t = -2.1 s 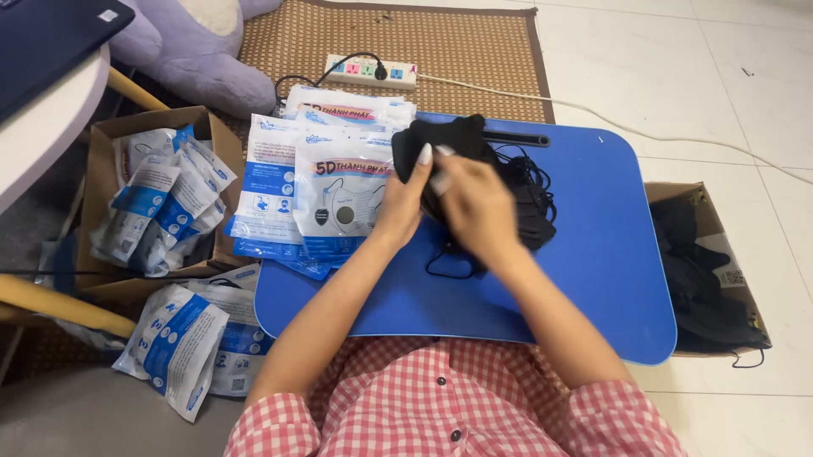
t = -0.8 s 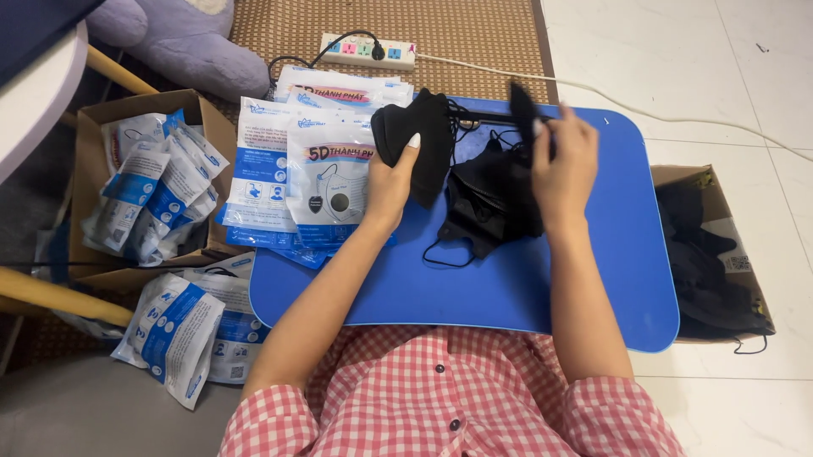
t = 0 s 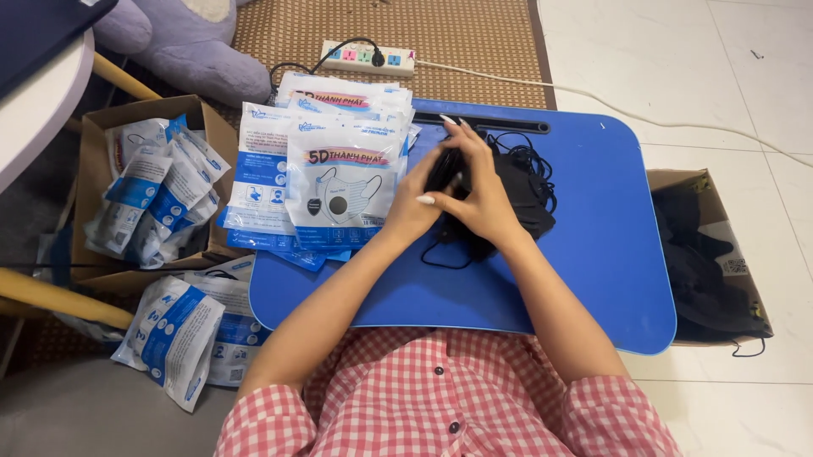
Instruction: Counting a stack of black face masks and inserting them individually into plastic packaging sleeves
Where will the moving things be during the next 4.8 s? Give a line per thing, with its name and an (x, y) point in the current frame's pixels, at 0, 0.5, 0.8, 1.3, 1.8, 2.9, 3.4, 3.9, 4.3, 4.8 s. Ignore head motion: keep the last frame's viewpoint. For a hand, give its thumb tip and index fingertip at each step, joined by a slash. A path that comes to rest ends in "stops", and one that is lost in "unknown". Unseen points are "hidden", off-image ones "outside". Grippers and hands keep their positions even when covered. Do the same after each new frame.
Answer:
stack of black face masks: (447, 168) (454, 166) (457, 161) (443, 138) (466, 129) (472, 138) (442, 131) (438, 132) (446, 133) (447, 132)
left hand: (458, 186)/(448, 143) (456, 185)/(451, 151) (453, 191)/(451, 152) (439, 152)/(423, 141) (429, 148)/(413, 96) (454, 157)/(449, 137) (439, 148)/(437, 138) (439, 150)/(441, 140) (437, 149)/(445, 138) (430, 147)/(439, 134)
right hand: (416, 197)/(445, 140) (422, 190)/(453, 131) (421, 189)/(442, 152) (467, 148)/(510, 107) (464, 172)/(471, 162) (473, 149)/(481, 138) (517, 129)/(504, 135) (443, 175)/(455, 127) (484, 157)/(487, 121) (493, 159)/(487, 120)

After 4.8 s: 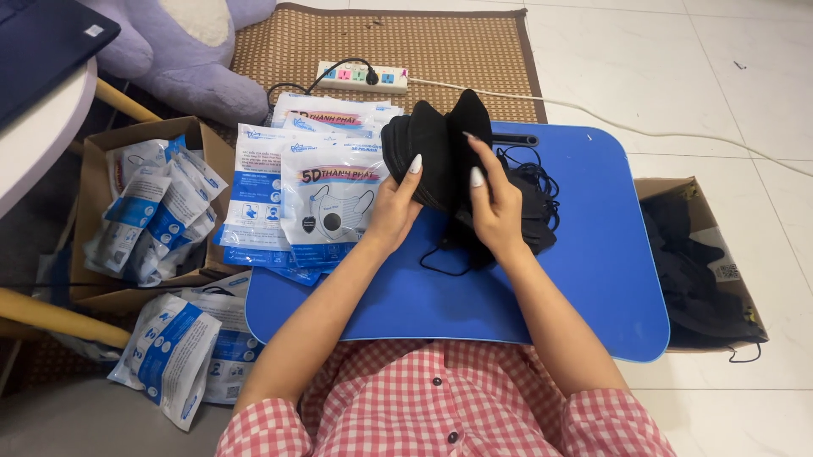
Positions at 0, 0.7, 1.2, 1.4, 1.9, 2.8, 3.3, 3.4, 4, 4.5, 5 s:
stack of black face masks: (436, 150) (431, 151) (436, 152) (434, 153) (433, 147) (424, 152) (429, 147) (432, 143) (429, 151) (433, 145) (452, 145)
left hand: (420, 164)/(429, 152) (412, 157)/(435, 151) (415, 163)/(429, 155) (414, 163)/(429, 154) (411, 161)/(428, 150) (406, 161)/(420, 172) (414, 166)/(430, 158) (415, 173)/(429, 161) (412, 164)/(427, 175) (411, 161)/(435, 147) (413, 167)/(424, 167)
right hand: (480, 175)/(473, 138) (467, 180)/(447, 154) (478, 178)/(478, 138) (477, 179)/(465, 142) (432, 194)/(462, 139) (466, 178)/(449, 148) (439, 184)/(438, 151) (435, 187)/(445, 148) (467, 177)/(450, 146) (438, 186)/(449, 146) (514, 159)/(552, 123)

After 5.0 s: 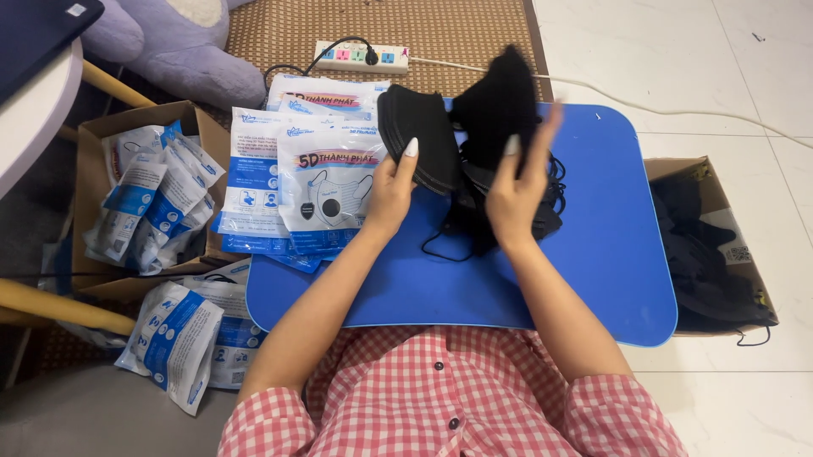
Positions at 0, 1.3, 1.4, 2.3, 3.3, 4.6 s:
stack of black face masks: (451, 129) (430, 129) (430, 129) (434, 128) stops
left hand: (411, 153)/(423, 153) (417, 153)/(432, 145) (419, 153)/(430, 144) (425, 158)/(432, 149) (422, 156)/(432, 148) (408, 151)/(433, 136)
right hand: (516, 143)/(556, 104) (459, 161)/(457, 123) (442, 169)/(455, 125) (433, 178)/(454, 125) (443, 172)/(467, 117) (473, 160)/(475, 114)

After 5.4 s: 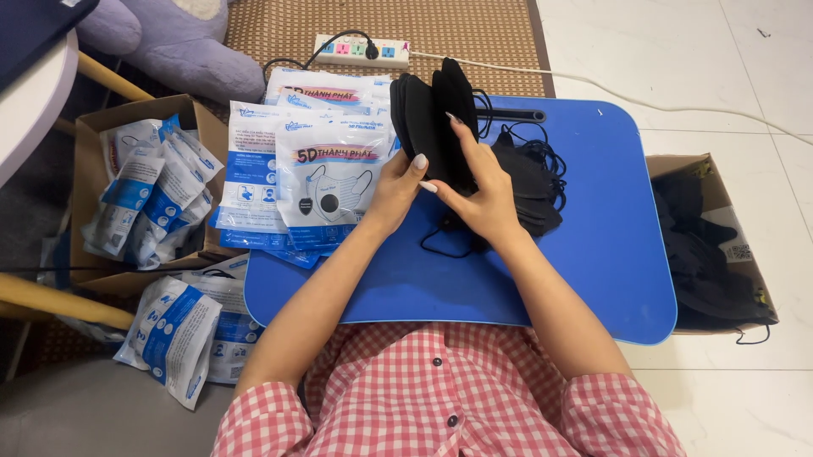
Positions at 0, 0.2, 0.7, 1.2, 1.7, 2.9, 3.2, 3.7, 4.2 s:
left hand: (422, 158)/(426, 137) (426, 157)/(429, 134) (418, 145)/(429, 133) (416, 153)/(431, 146) (406, 145)/(423, 150) (400, 142)/(420, 150) (412, 143)/(430, 140) stops
right hand: (427, 179)/(458, 117) (436, 171)/(456, 119) (464, 155)/(474, 108) (431, 170)/(454, 117) (499, 148)/(524, 99) (497, 149)/(511, 105) (461, 158)/(460, 119) (479, 147)/(498, 104) (457, 155)/(454, 119)

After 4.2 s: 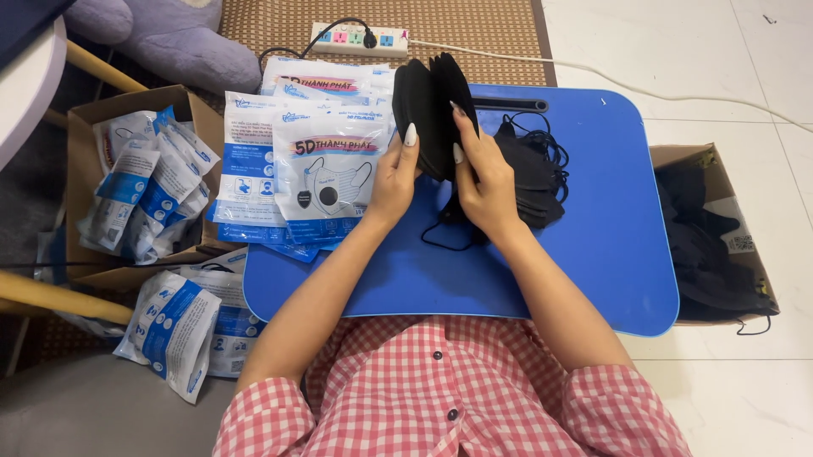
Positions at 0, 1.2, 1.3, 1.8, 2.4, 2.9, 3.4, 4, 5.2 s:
stack of black face masks: (433, 114) (432, 115) (434, 114) (451, 118) (418, 121) (430, 137) (426, 153) (446, 138) (482, 116)
left hand: (409, 140)/(429, 127) (413, 141)/(434, 124) (409, 144)/(432, 126) (420, 141)/(441, 135) (424, 141)/(418, 123) (405, 143)/(420, 140) (418, 152)/(417, 111) (425, 143)/(433, 131) (277, 145)/(273, 136)
right hand: (459, 148)/(456, 110) (440, 158)/(468, 108) (426, 163)/(465, 104) (465, 144)/(485, 104) (417, 183)/(420, 145) (444, 177)/(436, 166) (435, 187)/(424, 174) (450, 153)/(437, 161) (493, 133)/(477, 129)

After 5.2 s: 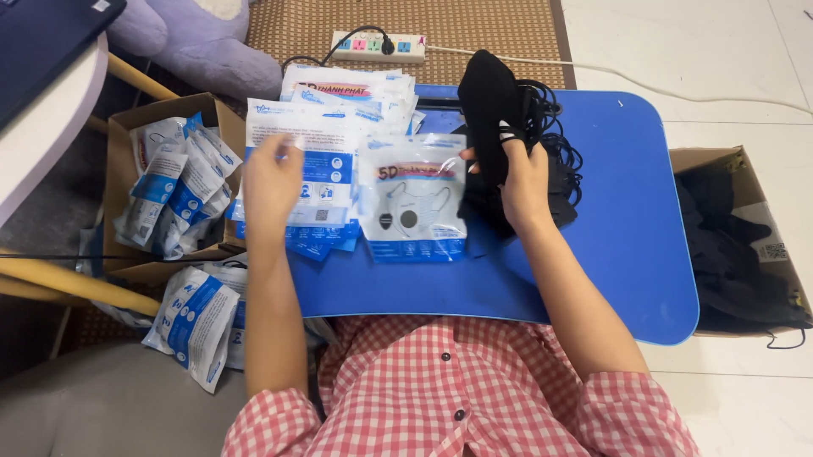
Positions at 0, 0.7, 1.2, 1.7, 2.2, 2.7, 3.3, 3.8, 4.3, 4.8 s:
stack of black face masks: (490, 117) (491, 117) (492, 117) (474, 127) (440, 165) (460, 162) (508, 179) (483, 166) (540, 157) (539, 154)
loose pile of black face masks: (521, 184) (521, 184) (521, 184) (521, 184) (521, 184) (521, 184) (521, 184) (521, 184) (584, 190) (585, 188)
white and blue plastic mask sleeve: (305, 163) (310, 159) (318, 133) (320, 126) (363, 126) (380, 134) (447, 135) (350, 91) (441, 223) (483, 222)
white and blue plastic mask sleeve: hidden hidden (253, 150) (277, 132) stops
left hand: (292, 148)/(288, 139) (351, 130)/(296, 116) (369, 156)/(349, 111) (359, 151)/(353, 128) (399, 162)/(401, 154) (427, 154)/(437, 134) (462, 224)/(479, 134) (344, 70)/(319, 64) (431, 198)/(395, 175) (465, 182)/(468, 153)
right hand: (502, 134)/(486, 130) (505, 136)/(486, 126) (506, 134)/(488, 130) (494, 132)/(477, 145) (462, 169)/(455, 174) (469, 159)/(462, 164) (485, 168)/(472, 170) (476, 167)/(473, 128) (533, 172)/(548, 143) (548, 167)/(572, 139)

